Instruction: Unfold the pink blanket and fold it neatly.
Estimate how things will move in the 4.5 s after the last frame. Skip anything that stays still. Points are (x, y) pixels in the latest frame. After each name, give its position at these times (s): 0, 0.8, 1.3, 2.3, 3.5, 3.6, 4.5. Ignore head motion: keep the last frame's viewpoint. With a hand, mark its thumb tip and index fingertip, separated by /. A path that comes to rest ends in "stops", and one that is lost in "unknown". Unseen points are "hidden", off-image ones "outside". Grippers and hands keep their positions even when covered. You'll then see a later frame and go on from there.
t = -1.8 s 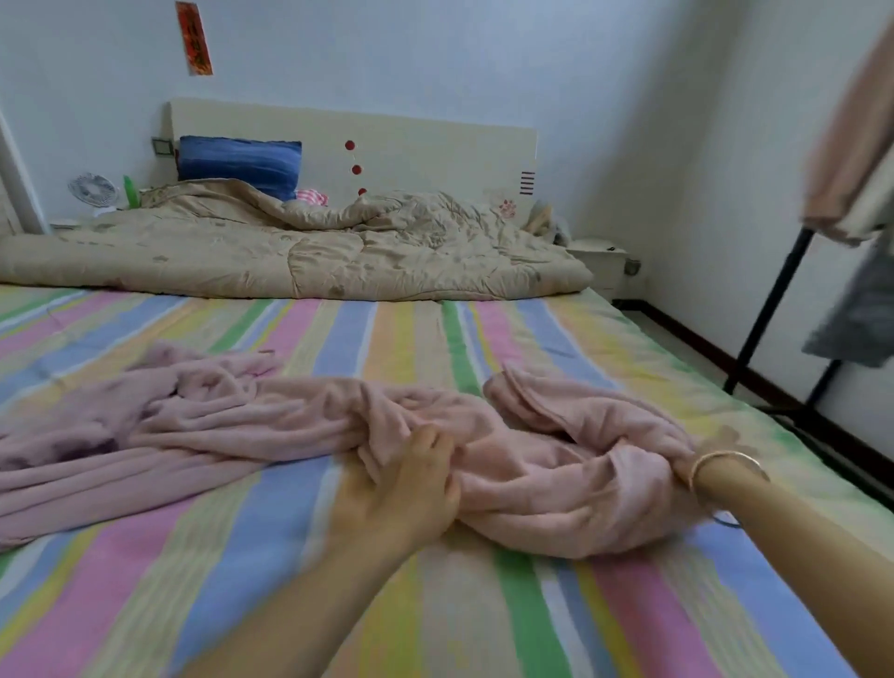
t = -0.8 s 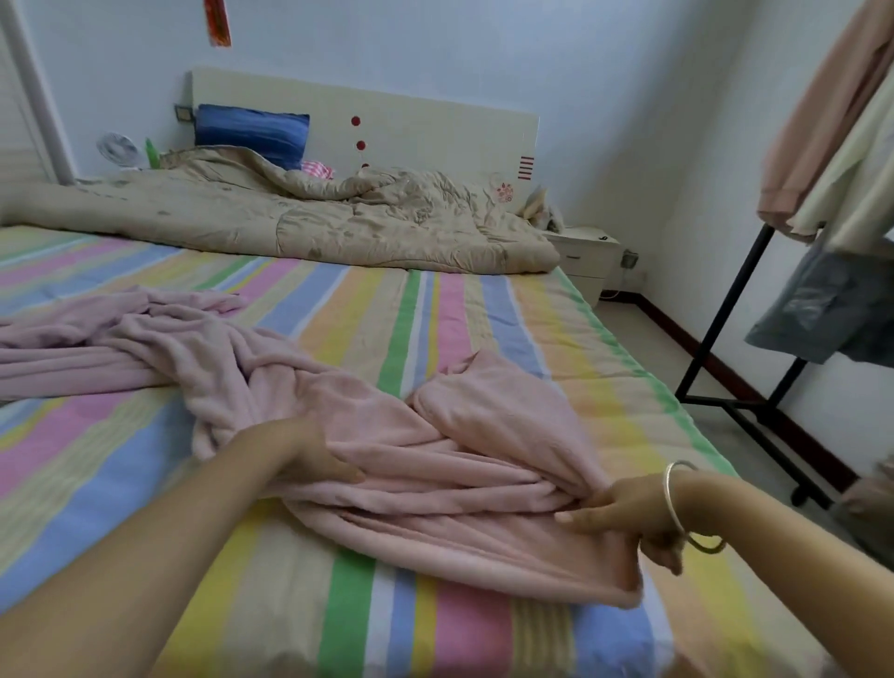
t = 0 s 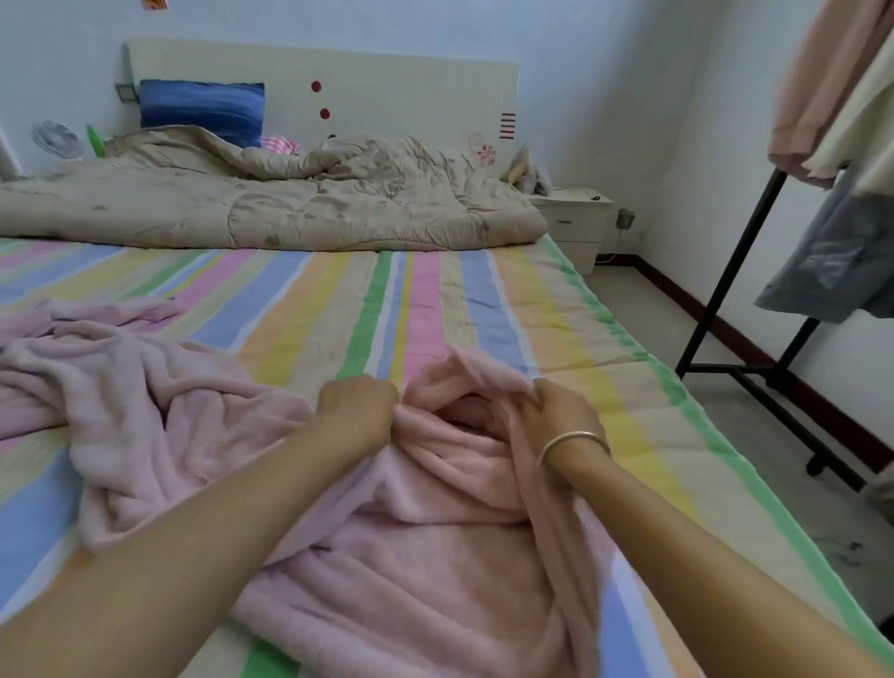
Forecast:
pink fleece blanket: (265, 426) (386, 400) (462, 445) (449, 462) (443, 397) (445, 394) (458, 325)
left hand: (381, 404)/(383, 396) (562, 496)/(555, 493) (597, 602)/(583, 588) (605, 536)/(625, 543) (428, 331)/(423, 315) (417, 325)/(405, 307) (474, 279)/(460, 257)
right hand: (517, 390)/(526, 406) (658, 425)/(636, 419) (741, 532)/(720, 539) (707, 469)/(721, 496) (562, 319)/(566, 315) (554, 315)/(564, 310) (543, 269)/(551, 252)

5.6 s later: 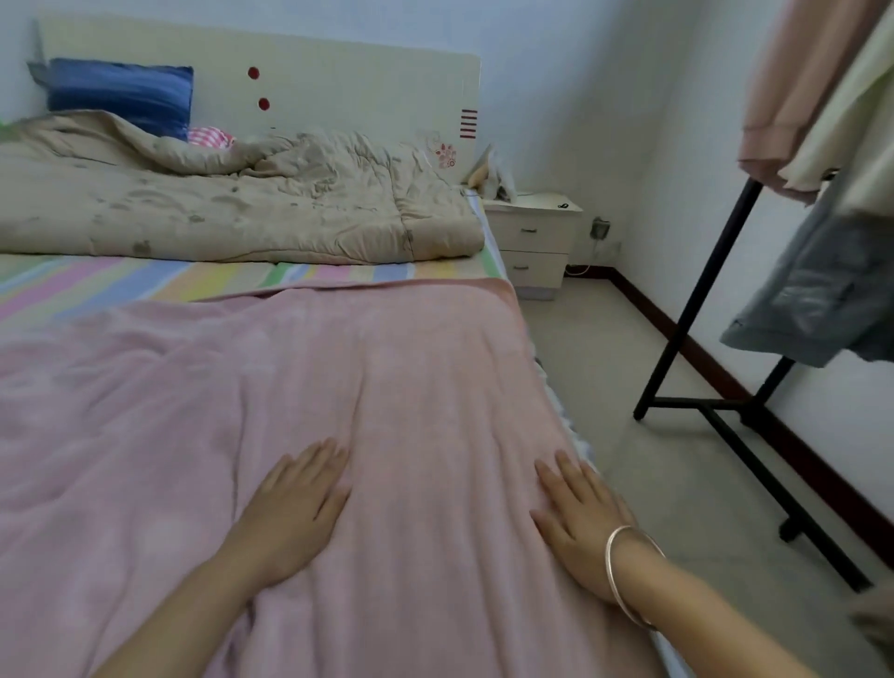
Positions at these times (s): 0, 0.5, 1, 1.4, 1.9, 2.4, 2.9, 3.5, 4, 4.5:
pink fleece blanket: (251, 447) (215, 487) (183, 481) (188, 496) (201, 510) (207, 468) stops
left hand: (342, 491)/(345, 438) outside outside outside outside outside outside/(295, 649) (287, 523)/(299, 468) (103, 578)/(154, 557) outside
right hand: (523, 501)/(537, 455) outside outside outside outside outside (474, 623)/(484, 537) (481, 438)/(502, 413) (213, 548)/(266, 492) outside

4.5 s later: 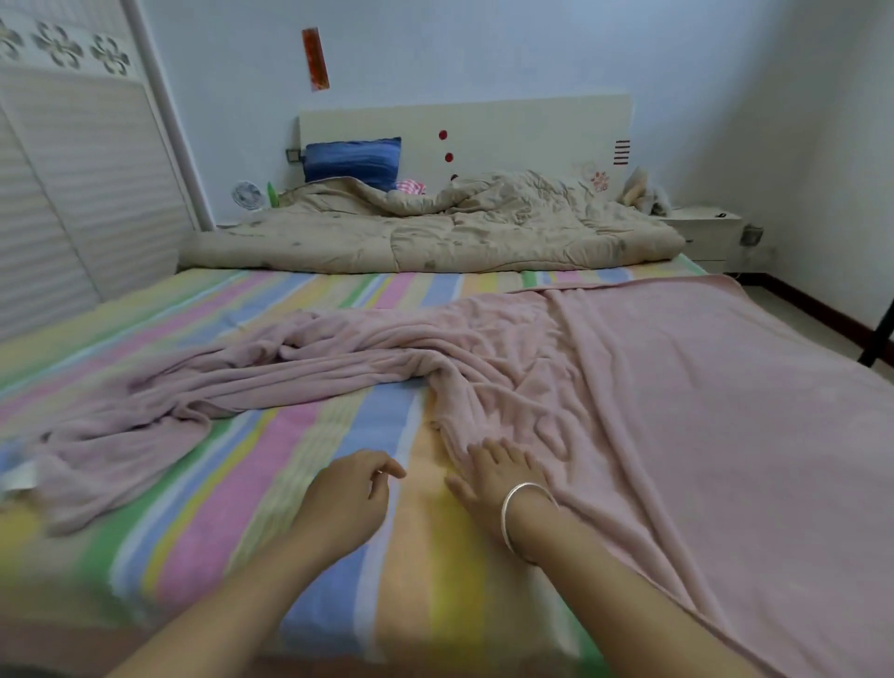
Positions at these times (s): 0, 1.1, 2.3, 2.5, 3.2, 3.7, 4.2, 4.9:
pink fleece blanket: (538, 391) (439, 376) (247, 429) (251, 442) (235, 432) (162, 401) (74, 415) (39, 388)
left hand: (378, 471)/(406, 477) (150, 436)/(154, 427) outside outside outside outside outside outside
right hand: (448, 473)/(465, 435) (300, 389)/(305, 377) (124, 357)/(127, 340) (136, 397)/(133, 369) (108, 389)/(130, 387) (101, 294)/(112, 296) (47, 291)/(57, 288) outside

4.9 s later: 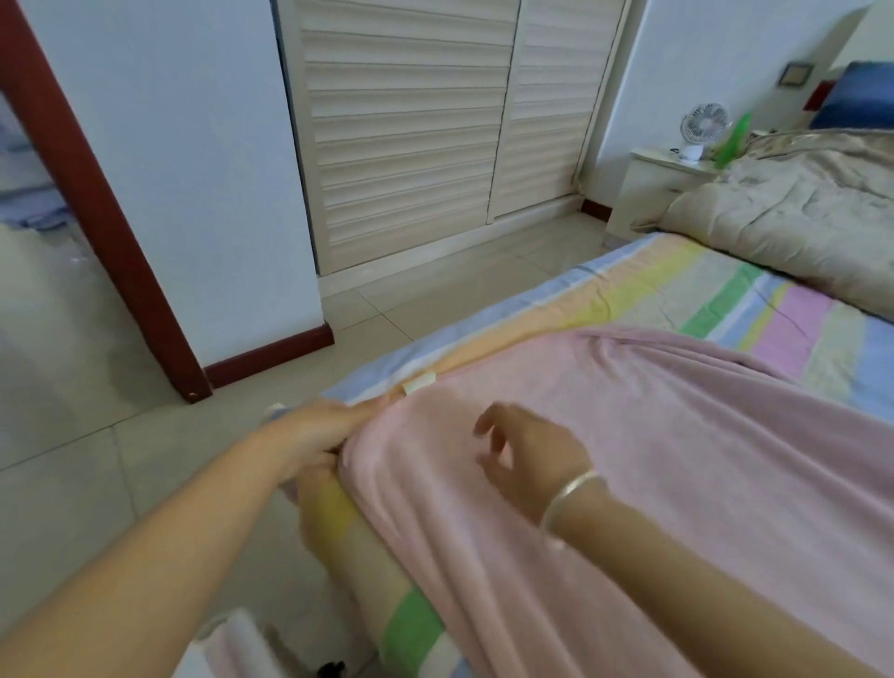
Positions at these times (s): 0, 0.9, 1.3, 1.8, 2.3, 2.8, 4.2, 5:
pink fleece blanket: (684, 503) outside outside outside hidden hidden outside (782, 362)
left hand: (397, 395)/(377, 424) (334, 450)/(326, 414) outside unknown
right hand: (477, 452)/(473, 426) outside outside unknown

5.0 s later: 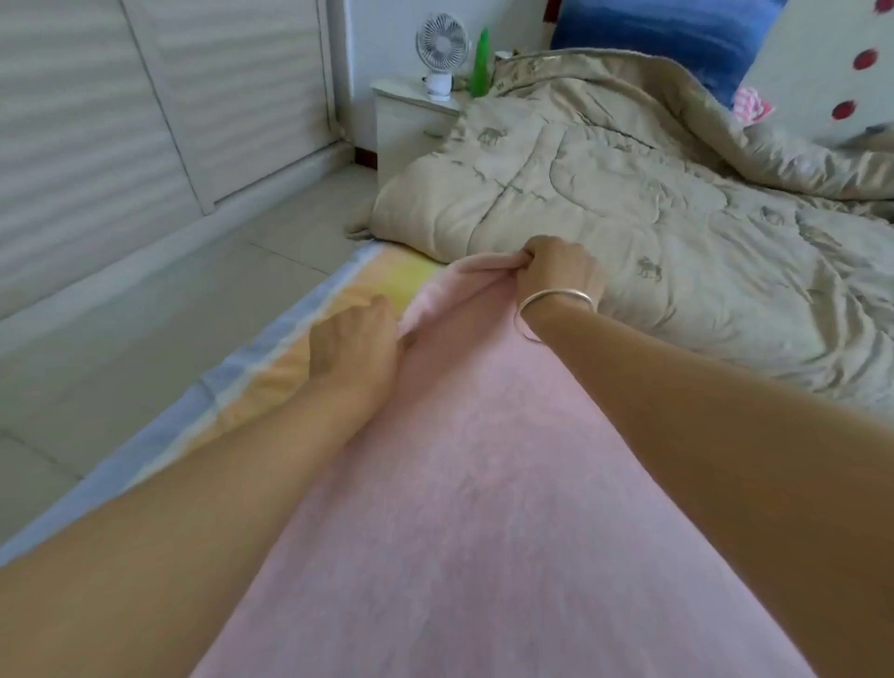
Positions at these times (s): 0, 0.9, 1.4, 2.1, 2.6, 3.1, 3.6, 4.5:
pink fleece blanket: (517, 545) (400, 473) (376, 503) outside outside outside outside outside
left hand: (403, 319)/(379, 315) (329, 377)/(315, 368) (245, 437)/(239, 449) (762, 667)/(777, 625) outside outside outside outside
right hand: (540, 260)/(524, 261) (391, 300)/(398, 289) (354, 340)/(350, 278) outside outside outside outside outside

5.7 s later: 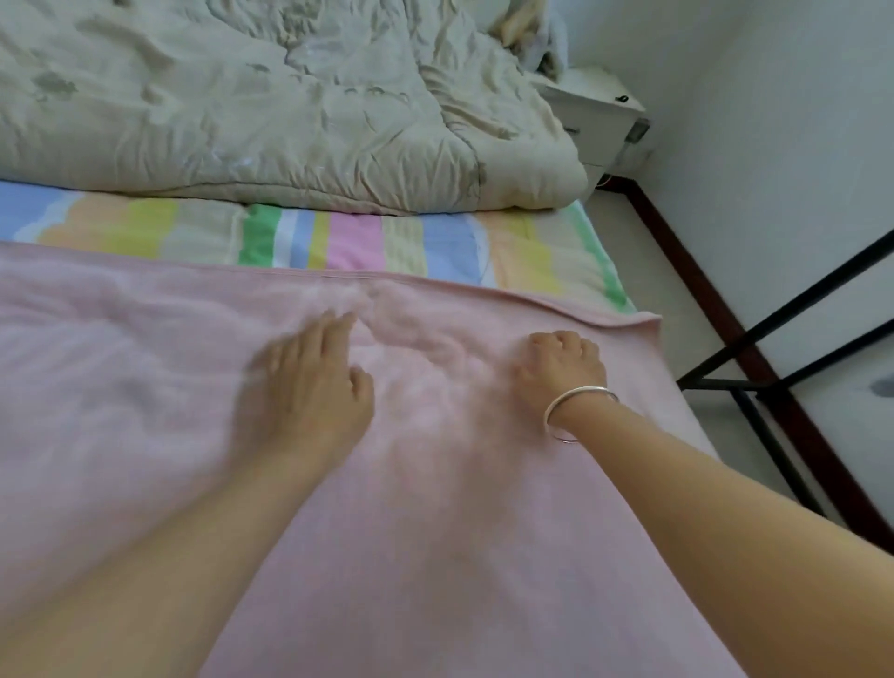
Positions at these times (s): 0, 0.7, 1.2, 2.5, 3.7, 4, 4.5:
pink fleece blanket: (391, 489) (431, 452) (367, 565) (367, 565) hidden hidden hidden
left hand: (351, 373)/(343, 323) (419, 385)/(400, 337) (414, 378)/(407, 344) unknown
right hand: (519, 360)/(536, 333) (545, 313)/(562, 295) (454, 519)/(455, 445) unknown

